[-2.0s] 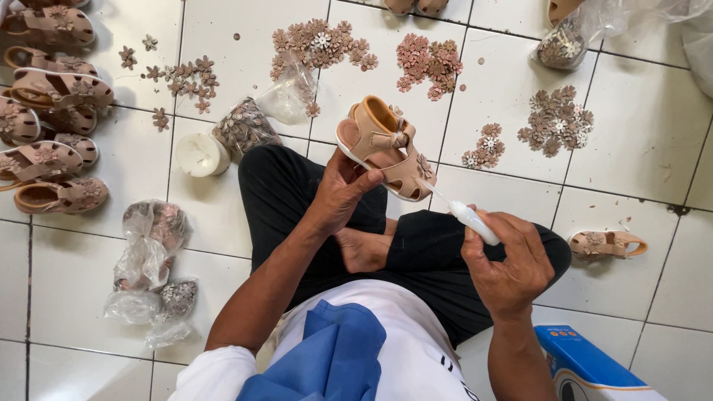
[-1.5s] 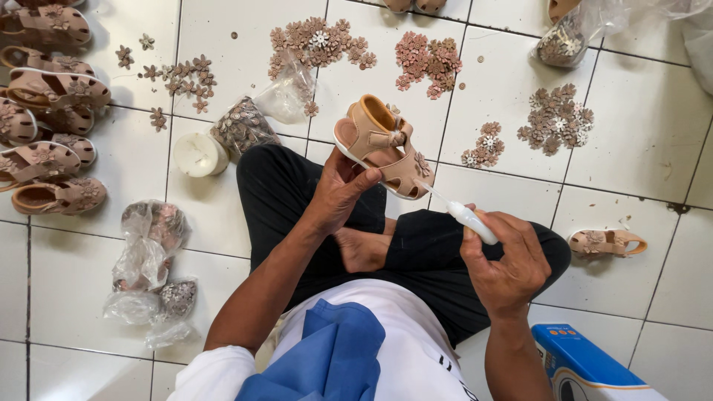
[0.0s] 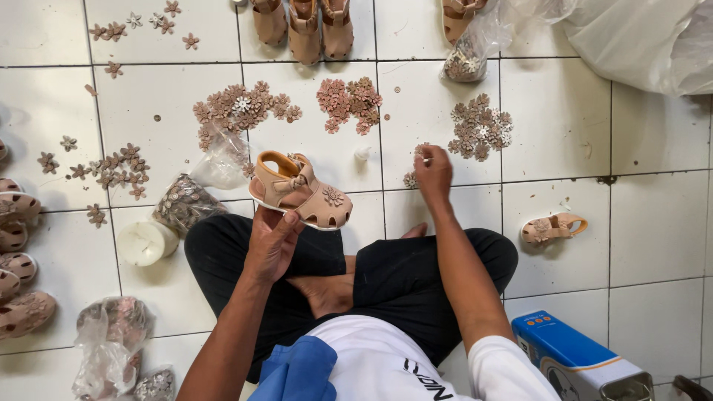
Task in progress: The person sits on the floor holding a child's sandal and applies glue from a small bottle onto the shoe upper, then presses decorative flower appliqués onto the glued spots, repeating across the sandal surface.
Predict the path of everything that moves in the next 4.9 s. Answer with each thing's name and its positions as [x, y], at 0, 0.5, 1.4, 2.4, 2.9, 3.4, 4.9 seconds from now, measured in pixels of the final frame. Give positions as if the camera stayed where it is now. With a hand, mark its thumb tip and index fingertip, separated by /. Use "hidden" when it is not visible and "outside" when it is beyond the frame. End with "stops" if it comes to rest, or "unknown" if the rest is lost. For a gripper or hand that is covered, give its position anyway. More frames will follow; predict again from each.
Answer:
tan child's sandal: [301, 193] [306, 191] [321, 188] [331, 202] [327, 199] [330, 201] [346, 203]
brown flower appliqué: hidden [478, 148] [462, 159] [372, 227] [404, 240] [364, 230] [346, 240]
left hand: [292, 214]/[288, 188] [298, 210]/[295, 185] [314, 212]/[309, 181] [331, 232]/[311, 182] [326, 226]/[312, 183] [332, 231]/[311, 182] [317, 201]/[348, 191]
right hand: [415, 154]/[420, 146] [466, 145]/[476, 143] [460, 167]/[464, 158] [377, 230]/[379, 230] [418, 241]/[420, 240] [372, 231]/[376, 232] [376, 228]/[376, 198]

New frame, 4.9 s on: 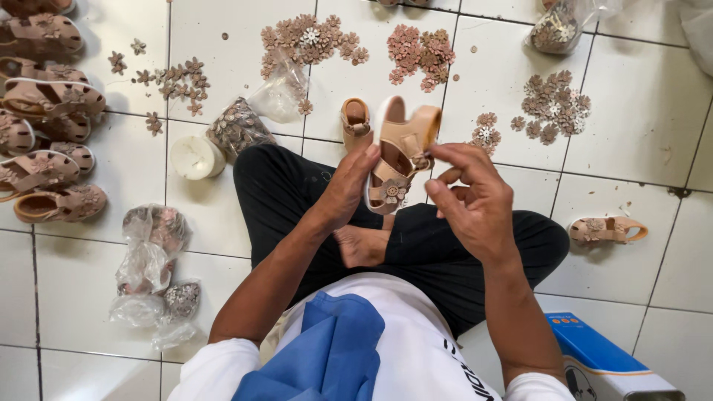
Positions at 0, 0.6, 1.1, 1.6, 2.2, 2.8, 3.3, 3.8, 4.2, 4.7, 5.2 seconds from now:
tan child's sandal: [401, 154] [407, 171] [412, 171] [412, 171] [401, 160] [387, 146] [380, 148] [360, 147] [331, 143] [347, 132] [374, 132]
small white glue bottle: [420, 116] [420, 116] [420, 116] [420, 116] [420, 116] [420, 116] [420, 116] [420, 116] [420, 116] [429, 113] [460, 155]
brown flower appliqué: [392, 192] hidden hidden [383, 198] [381, 186] [389, 179] [363, 170] [343, 173] [315, 170] [330, 161] [358, 162]
left hand: [375, 144]/[404, 144] [392, 152]/[415, 139] [400, 156]/[411, 136] [398, 150]/[415, 142] [380, 141]/[399, 160] [358, 145]/[374, 119] [351, 135]/[397, 135] [325, 133]/[376, 129] [298, 129]/[347, 122] [316, 118]/[364, 115] [340, 117]/[389, 114]
right hand: [431, 181]/[437, 151] [384, 204]/[391, 204] [389, 201]/[394, 198] [392, 200]/[394, 202] [395, 181]/[402, 166] [396, 184]/[404, 185] [417, 186]/[419, 185] [406, 186]/[419, 178] [407, 176]/[416, 176] [418, 114]/[431, 105] [470, 165]/[464, 160]

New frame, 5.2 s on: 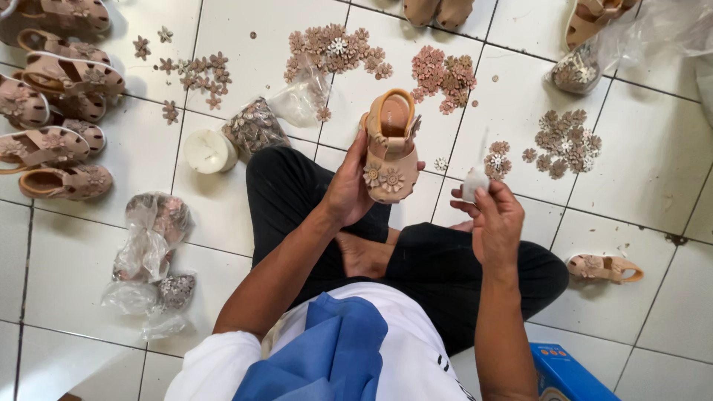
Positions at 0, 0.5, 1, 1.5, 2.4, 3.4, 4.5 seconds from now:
tan child's sandal: [391, 148] [396, 152] [401, 153] [401, 154] [404, 152] [405, 157] [365, 155]
small white glue bottle: [476, 184] [472, 254] [450, 258] [445, 252] [456, 261] [458, 258] [445, 134]
brown flower appliqué: [372, 176] [372, 182] [375, 184] [375, 184] [378, 182] [378, 187] [344, 183]
left hand: [360, 130]/[408, 133] [364, 140]/[405, 140] [367, 142]/[406, 141] [369, 141]/[412, 142] [372, 141]/[410, 137] [372, 145]/[411, 146] [335, 145]/[377, 145]
right hand: [479, 191]/[474, 185] [489, 244]/[496, 232] [477, 243]/[492, 234] [473, 241]/[487, 232] [485, 247]/[498, 242] [476, 246]/[490, 237] [432, 136]/[443, 132]

